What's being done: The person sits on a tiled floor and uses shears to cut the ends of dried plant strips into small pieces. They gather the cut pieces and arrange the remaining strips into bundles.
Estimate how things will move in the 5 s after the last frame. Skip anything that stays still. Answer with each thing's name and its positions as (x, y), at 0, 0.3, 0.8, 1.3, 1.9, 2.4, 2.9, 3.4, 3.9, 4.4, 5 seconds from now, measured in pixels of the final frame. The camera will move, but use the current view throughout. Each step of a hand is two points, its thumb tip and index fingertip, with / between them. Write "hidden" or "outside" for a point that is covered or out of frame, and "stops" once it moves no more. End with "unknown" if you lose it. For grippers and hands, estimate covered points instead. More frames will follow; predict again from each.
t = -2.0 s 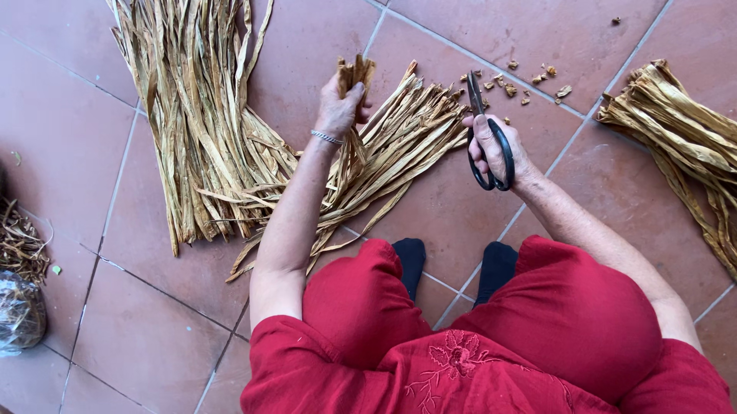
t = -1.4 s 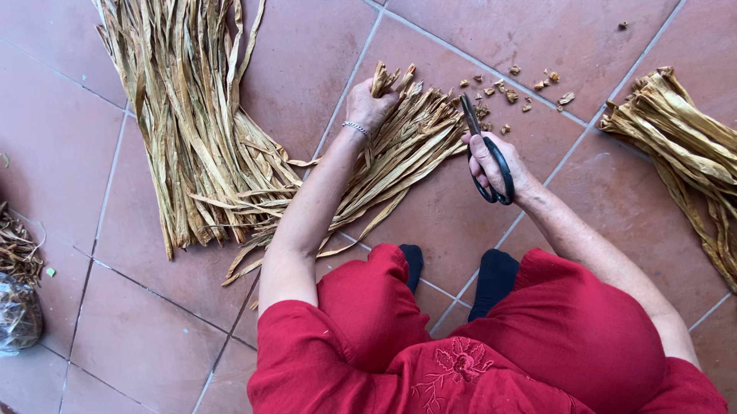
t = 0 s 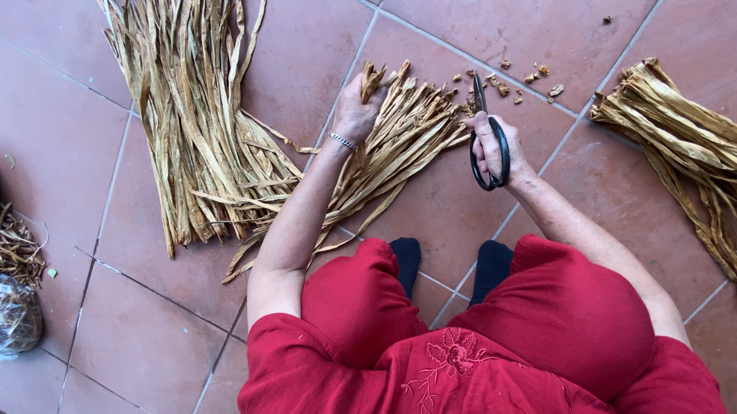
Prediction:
black-handled shears: (486, 136) (485, 140) (471, 145) (461, 150) (462, 150) (459, 150) (456, 157) (454, 172) (461, 146) (453, 148) (512, 120)
thick bundle of dried plant strips: (354, 149) (375, 145) (374, 150) (372, 154) (372, 155) (372, 155) (346, 139) (366, 151) (365, 156) (365, 156) (351, 144)
left hand: (386, 87)/(382, 82) (406, 97)/(405, 91) (416, 109)/(416, 100) (414, 119)/(417, 118) (415, 111)/(412, 119) (415, 119)/(416, 119) (359, 74)/(356, 75) (398, 108)/(393, 101) (407, 114)/(407, 108) (409, 117)/(409, 111) (383, 92)/(374, 86)
right hand: (479, 114)/(467, 127) (480, 120)/(468, 133) (456, 141)/(455, 128) (444, 147)/(446, 133) (447, 144)/(442, 136) (443, 146)/(444, 138) (438, 150)/(444, 156) (434, 170)/(442, 168) (444, 141)/(443, 132) (437, 142)/(439, 137) (529, 91)/(495, 107)

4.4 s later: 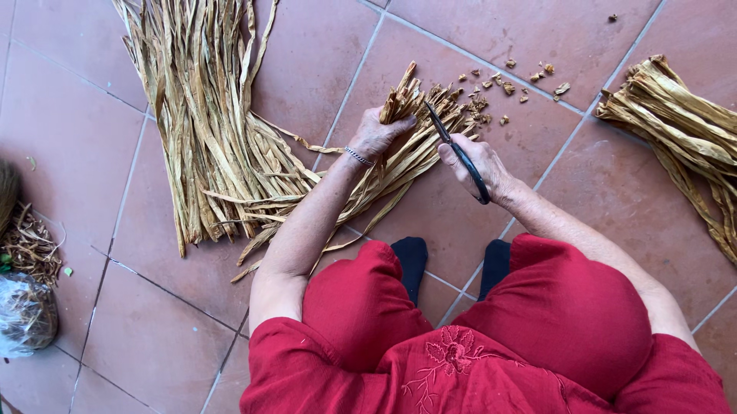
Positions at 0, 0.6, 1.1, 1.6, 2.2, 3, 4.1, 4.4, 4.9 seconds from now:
black-handled shears: (457, 153) (518, 124) (498, 144) (468, 153) (465, 155) (497, 129) (483, 153) stops
thick bundle of dried plant strips: (370, 161) (357, 149) (375, 155) (374, 163) (377, 164) (377, 161) (391, 157) stops
left hand: (413, 122)/(413, 115) (387, 97)/(378, 90) (402, 109)/(399, 103) (420, 121)/(418, 118) (419, 119)/(416, 113) (408, 111)/(406, 105) (432, 123)/(427, 107) (434, 122)/(432, 112) (431, 124)/(430, 113)
right hand: (440, 148)/(443, 142) (535, 95)/(502, 110) (499, 125)/(480, 136) (451, 150)/(453, 136) (447, 153)/(449, 140) (498, 107)/(478, 118) (468, 146)/(463, 140) (456, 150)/(454, 137) (468, 136)/(464, 145)

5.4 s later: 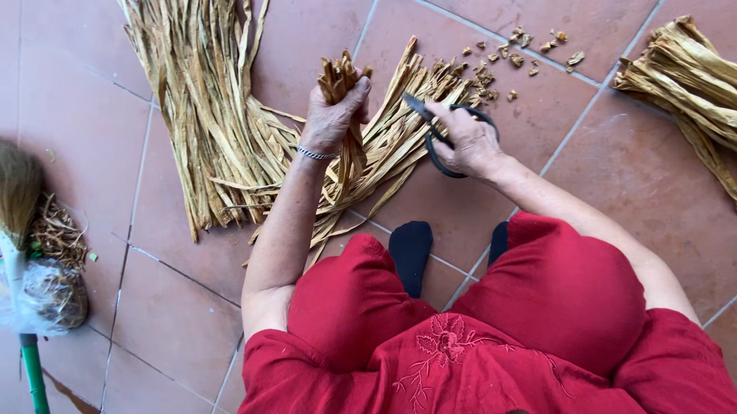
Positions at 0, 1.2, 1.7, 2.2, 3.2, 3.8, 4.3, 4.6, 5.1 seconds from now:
black-handled shears: (447, 131) (435, 142) (435, 142) (435, 142) (435, 142) (433, 155) (481, 134) (484, 132) (482, 144)
thick bundle of dried plant strips: (349, 144) (415, 87) hidden hidden (734, 93) (734, 93) hidden hidden hidden
thin bunch of dried plant strips: hidden hidden hidden hidden hidden hidden (376, 150) (395, 151) (402, 161)
left hand: (366, 81)/(365, 75) outside/(388, 15) (532, 49)/outside (463, 56)/(466, 39) (384, 70)/(386, 64) (399, 100)/(395, 98) (403, 78)/(408, 82) (425, 89)/(429, 91) (442, 96)/(444, 94)
right hand: (435, 145)/(432, 103) (380, 107)/(404, 2) unknown

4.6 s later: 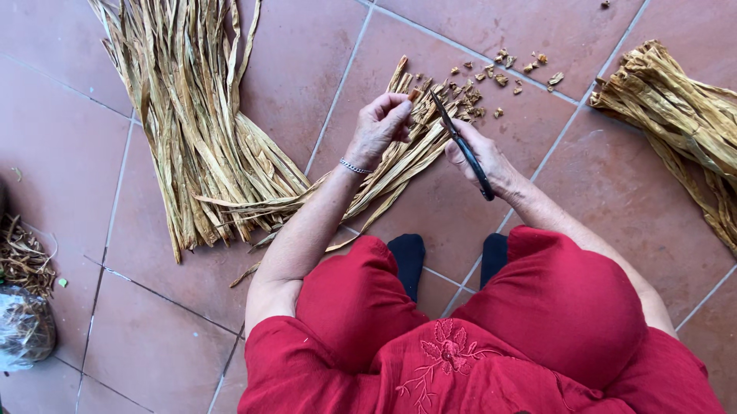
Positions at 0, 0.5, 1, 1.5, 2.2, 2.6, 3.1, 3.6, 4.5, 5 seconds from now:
black-handled shears: (462, 146) (460, 157) (460, 154) (460, 155) (503, 136) (484, 143) (471, 149) (470, 146) (508, 126) (498, 149)
thin bunch of dried plant strips: (378, 163) (385, 173) (386, 171) (386, 172) (346, 168) (361, 163) (369, 167) (372, 167) (372, 160) (386, 165)
left hand: (406, 105)/(409, 107) (422, 112)/(424, 110) (426, 111)/(429, 112) (428, 110)/(430, 115) (380, 113)/(372, 110) (394, 120)/(390, 117) (411, 118)/(410, 123) (420, 125)/(418, 125) (413, 105)/(411, 109) (433, 130)/(423, 123)
right hand: (447, 146)/(445, 121) (444, 150)/(442, 126) (443, 151)/(445, 127) (445, 150)/(446, 137) (510, 101)/(480, 121) (478, 126)/(463, 131) (464, 136)/(450, 129) (453, 143)/(451, 133) (518, 104)/(488, 116) (497, 128)/(481, 138)

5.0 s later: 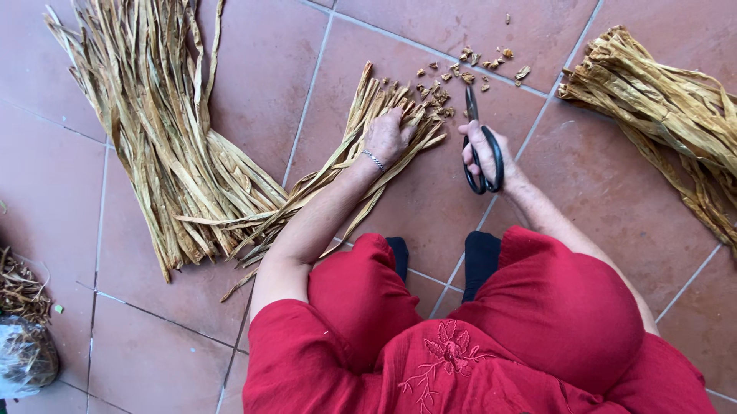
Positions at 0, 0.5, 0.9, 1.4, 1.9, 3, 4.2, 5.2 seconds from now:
black-handled shears: (479, 144) (457, 158) (453, 156) (447, 159) (492, 129) (452, 158) stops
left hand: (413, 128)/(403, 121) (416, 123)/(413, 121) (416, 117)/(415, 116) (413, 125)/(414, 128) (383, 110)/(381, 111) (417, 123)/(415, 120) stops
right hand: (476, 123)/(462, 133) (439, 152)/(442, 130) (435, 153)/(434, 134) (432, 159)/(434, 146) (506, 102)/(472, 116) (436, 156)/(439, 129) (432, 157)/(434, 136) (439, 156)/(431, 145)

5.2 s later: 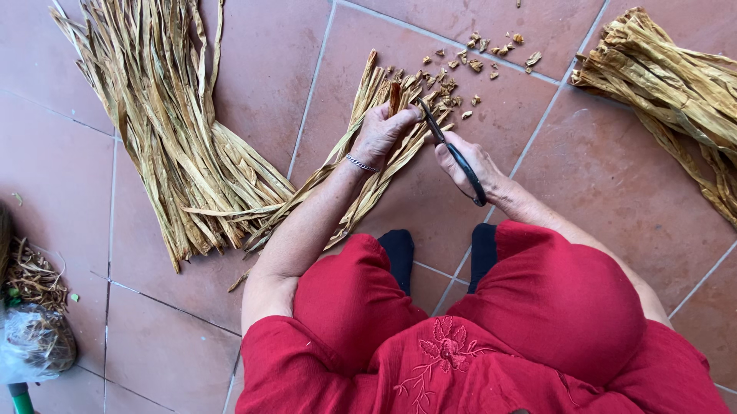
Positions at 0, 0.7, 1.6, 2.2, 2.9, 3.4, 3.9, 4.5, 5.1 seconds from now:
black-handled shears: (454, 154) (453, 153) (487, 138) (458, 153) (482, 131) (493, 125) (474, 140) (460, 148) (448, 145)
thin bunch of dried plant strips: (373, 161) (373, 161) (373, 168) (367, 168) (374, 160) (364, 171) (341, 157) (350, 157) (368, 162)
left hand: (414, 112)/(415, 113) (416, 112)/(416, 114) (413, 130)/(406, 124) (414, 128)/(409, 127) (401, 110)/(401, 113) (409, 123)/(400, 112) (366, 99)/(362, 95) (380, 97)/(373, 91) (390, 110)/(391, 100)
right hand: (439, 148)/(431, 138) (437, 148)/(434, 138) (484, 119)/(468, 127) (440, 149)/(443, 127) (482, 109)/(461, 120) (494, 103)/(472, 115) (464, 127)/(455, 132) (444, 141)/(440, 137) (429, 143)/(429, 125)

